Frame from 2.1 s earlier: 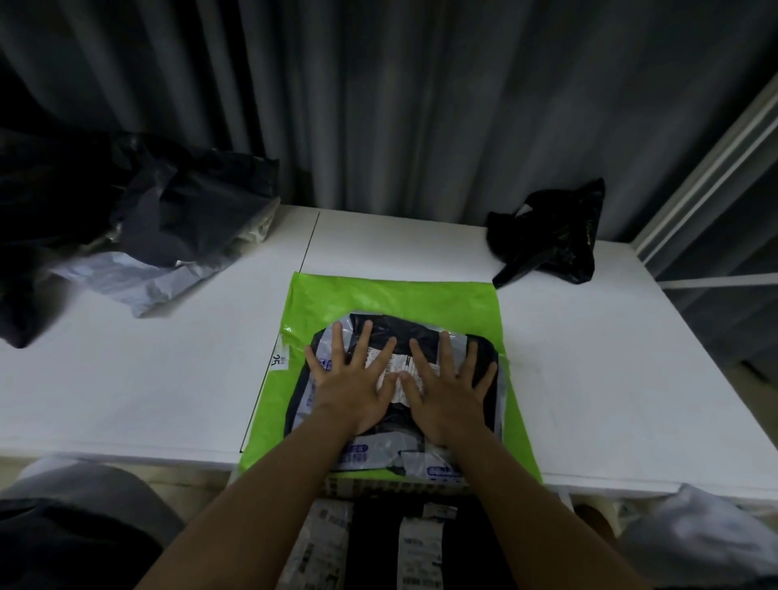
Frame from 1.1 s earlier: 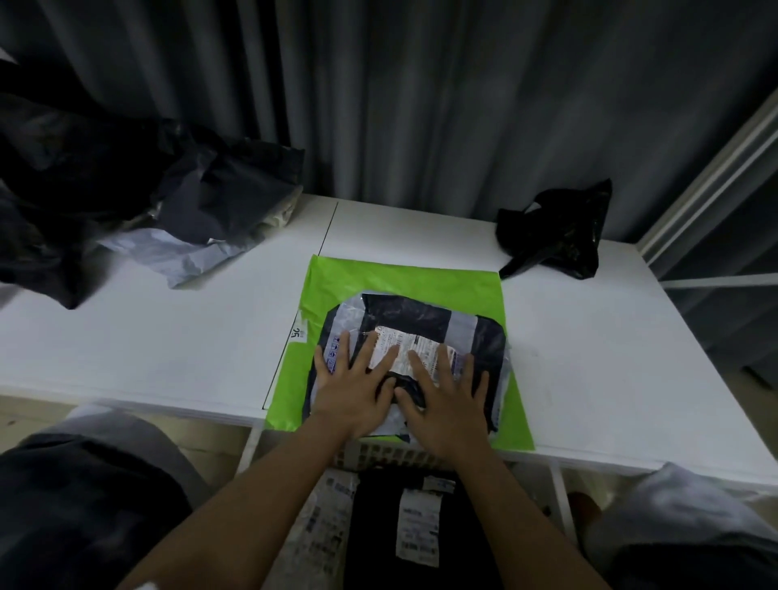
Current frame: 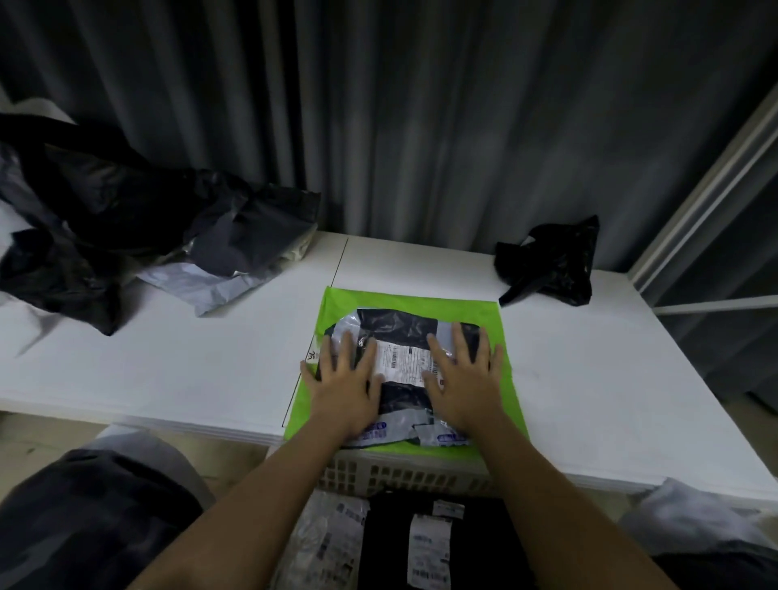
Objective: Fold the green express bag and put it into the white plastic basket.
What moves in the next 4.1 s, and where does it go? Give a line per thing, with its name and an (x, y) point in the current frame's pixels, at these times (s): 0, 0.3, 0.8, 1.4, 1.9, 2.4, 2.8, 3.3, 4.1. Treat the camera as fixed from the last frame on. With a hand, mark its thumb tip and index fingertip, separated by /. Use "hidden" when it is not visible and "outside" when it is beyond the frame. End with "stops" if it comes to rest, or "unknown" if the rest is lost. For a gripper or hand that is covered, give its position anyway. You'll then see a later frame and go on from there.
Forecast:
black express bag with white label: (553, 262) (553, 262) (553, 262) (553, 262) (560, 267) (578, 270) (517, 250) (457, 253) (435, 356)
left hand: (379, 372)/(371, 336) (392, 387)/(385, 352) (386, 372)/(383, 347) (491, 294)/(490, 293) (498, 299)/(503, 298) (541, 269)/(532, 233) (566, 257)/(460, 168) (419, 267)/(396, 219) (404, 259)/(424, 224)
right hand: (425, 369)/(432, 336) (415, 383)/(431, 351) (445, 364)/(446, 371) (534, 307)/(531, 275) (546, 310)/(542, 297) (650, 204)/(639, 217) (669, 138)/(654, 140) (582, 151)/(567, 164) (537, 291)/(530, 259)

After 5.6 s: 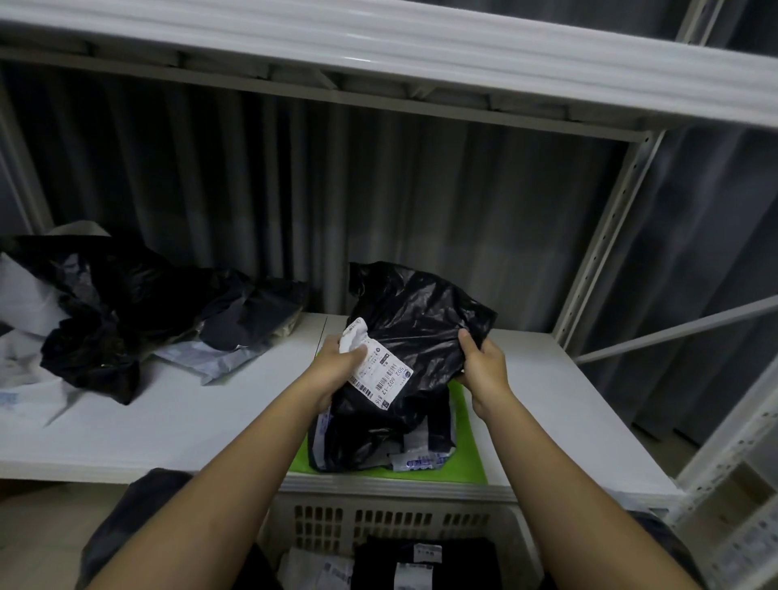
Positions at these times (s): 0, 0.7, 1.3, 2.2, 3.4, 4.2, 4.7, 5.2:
black express bag with white label: (407, 347) (407, 415) (389, 427) (397, 407) (399, 404) (399, 404) (399, 398) (378, 404)
left hand: (366, 347)/(357, 344) (367, 389)/(350, 357) (361, 393)/(372, 398) (349, 356)/(343, 383) (385, 388)/(383, 364) (384, 415)/(382, 392) (343, 392)/(339, 379) (331, 392)/(318, 400)
right hand: (459, 329)/(453, 329) (453, 434)/(500, 413) (432, 367)/(450, 357) (463, 372)/(462, 370) (391, 394)/(400, 370) (387, 417)/(397, 394) (367, 357)/(367, 355) (345, 343)/(341, 346)

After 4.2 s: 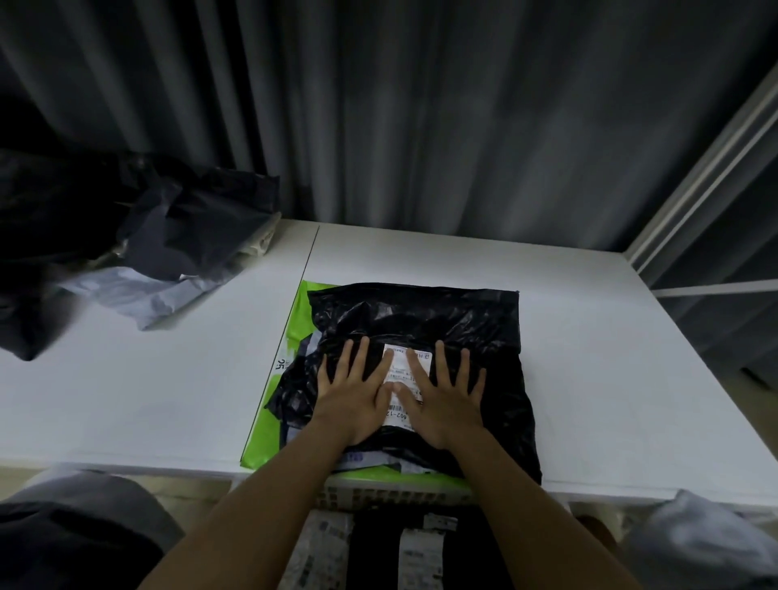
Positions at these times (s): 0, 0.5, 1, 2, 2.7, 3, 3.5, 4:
black express bag with white label: (410, 377) (412, 373) (382, 368) (386, 357) (390, 355) (390, 355) (389, 354) (391, 323)
left hand: (391, 380)/(390, 345) (330, 354)/(325, 332) (314, 348)/(298, 356) (338, 342)/(324, 305) (379, 387)/(357, 337) (379, 385)/(356, 339) (357, 439)/(358, 395) (326, 333)/(344, 308)
right hand: (395, 385)/(410, 347) (366, 301)/(367, 296) (336, 273)/(333, 275) (357, 336)/(372, 294) (382, 385)/(405, 337) (412, 378)/(414, 338) (458, 435)/(439, 390) (486, 367)/(461, 332)

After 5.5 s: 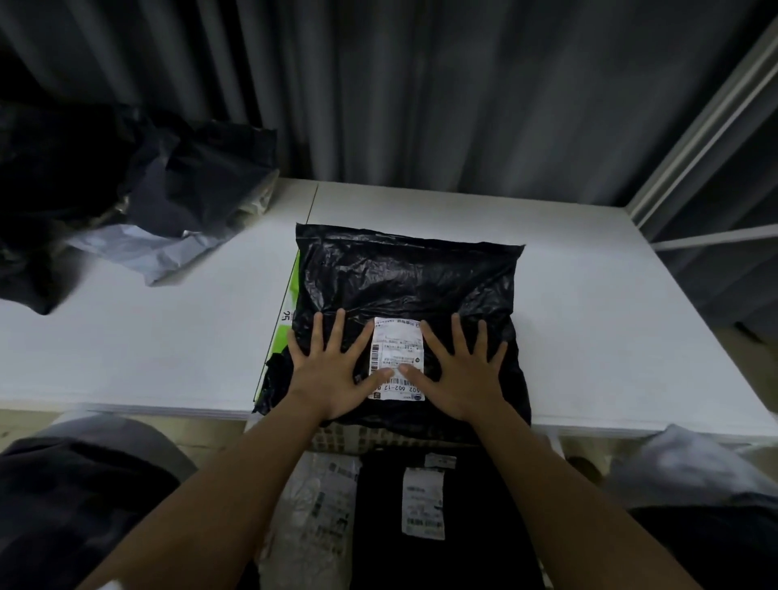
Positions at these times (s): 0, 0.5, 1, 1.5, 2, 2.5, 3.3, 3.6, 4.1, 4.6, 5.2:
green express bag: (286, 316) (286, 316) (286, 316) (286, 316) (294, 272) (362, 411) (368, 411) (386, 487) outside (342, 435) (365, 445)
black express bag with white label: (404, 331) (404, 331) (404, 331) (404, 331) (403, 329) (400, 324) (399, 327) (399, 381) (417, 488) (415, 548) (422, 555)
left hand: (394, 372)/(373, 317) (402, 306)/(383, 255) (401, 306)/(387, 267) (379, 290)/(360, 253) (293, 294)/(285, 292) (390, 353)/(371, 304) (298, 314)/(276, 310) (290, 366)/(280, 312) (303, 487)/(332, 429) (313, 537)/(328, 467) (344, 552)/(351, 493)
right hand: (401, 369)/(424, 318) (405, 305)/(426, 259) (401, 309)/(418, 269) (424, 294)/(443, 250) (518, 317)/(514, 287) (392, 356)/(416, 305) (486, 332)/(524, 308) (473, 382)/(527, 348) (511, 510)/(523, 431) (502, 575)/(508, 484) (496, 567)/(488, 493)

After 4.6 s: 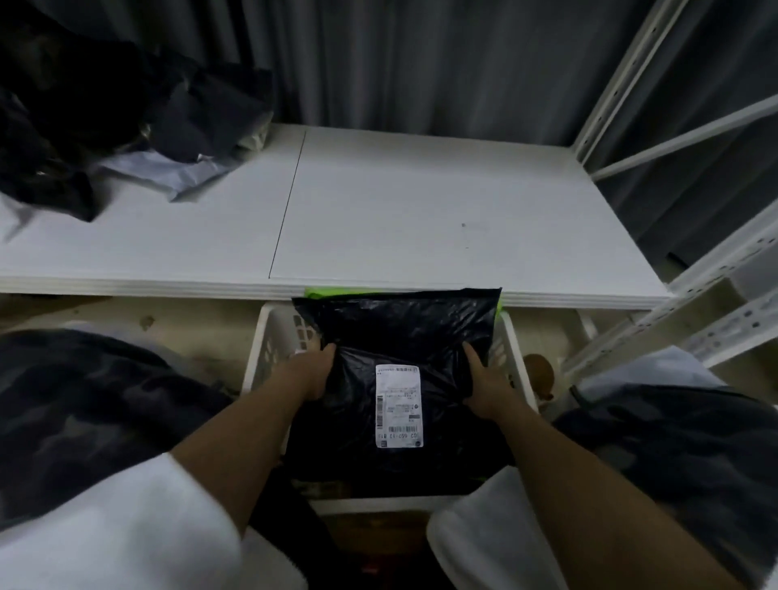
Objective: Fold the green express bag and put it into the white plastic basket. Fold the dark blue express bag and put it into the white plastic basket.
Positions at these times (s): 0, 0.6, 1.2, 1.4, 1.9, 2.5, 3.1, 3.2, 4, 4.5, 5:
green express bag: (340, 293) (356, 326) (351, 330) stops
black express bag with white label: (399, 387) (407, 395) (405, 356) stops
dark blue express bag: (207, 114) (207, 114) (207, 114) (207, 114) (207, 114) (207, 114) (207, 114) (193, 121) (263, 46) (422, 138) (426, 109)
left hand: (321, 381)/(329, 337) (344, 411)/(347, 374) (391, 438)/(399, 373) (383, 448)/(393, 380) (383, 407)/(378, 382) (296, 281)/(277, 296) (125, 115)/(120, 103) (125, 102)/(121, 87) (198, 21)/outside (390, 21)/(399, 17) (371, 26)/(380, 10)
right hand: (463, 398)/(467, 339) (462, 413)/(456, 365) (423, 468)/(417, 408) (431, 472)/(416, 403) (417, 393)/(417, 388) (305, 276)/(318, 281) (183, 121)/(157, 75) (192, 120)/(148, 55) outside (426, 41)/(427, 8) (456, 101)/(485, 79)

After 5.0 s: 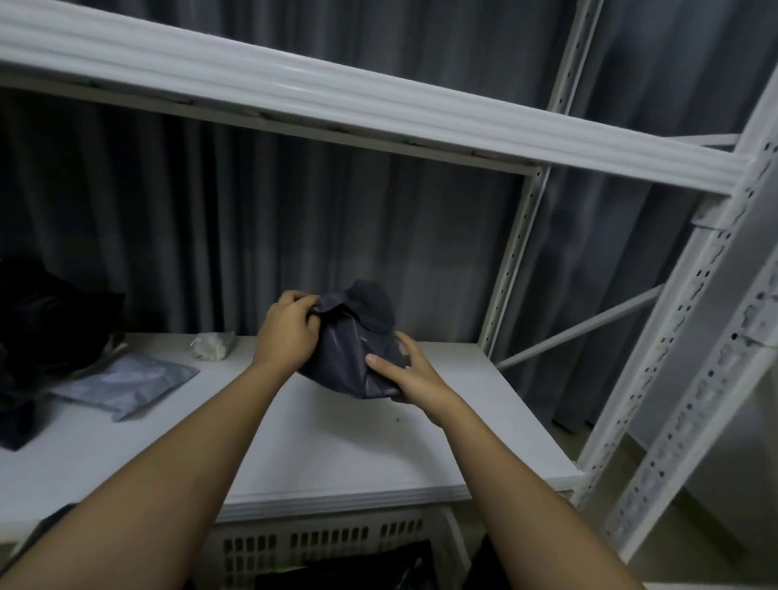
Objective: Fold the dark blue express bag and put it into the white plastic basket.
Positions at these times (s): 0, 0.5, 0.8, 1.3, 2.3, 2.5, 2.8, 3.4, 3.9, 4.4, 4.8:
dark blue express bag: (353, 343) (341, 340) (334, 394) (341, 419) (322, 419) (327, 415) (332, 419) (327, 408) (323, 427) stops
left hand: (309, 308)/(316, 296) (296, 382)/(270, 342) (290, 405)/(263, 371) (310, 425)/(305, 398) (281, 375)/(293, 375) (311, 339)/(309, 329) (297, 350)/(295, 362) (265, 343)/(264, 350) (317, 398)/(313, 379) (321, 426)/(318, 397) (321, 435)/(317, 407)
right hand: (367, 354)/(389, 332) (377, 365)/(376, 357) (365, 433)/(351, 421) (350, 438)/(364, 448) (366, 370)/(366, 367) (367, 355)/(366, 353) (379, 356)/(377, 359) (366, 350)/(377, 336) (320, 403)/(331, 377) (324, 431)/(335, 403) (325, 436)/(335, 407)

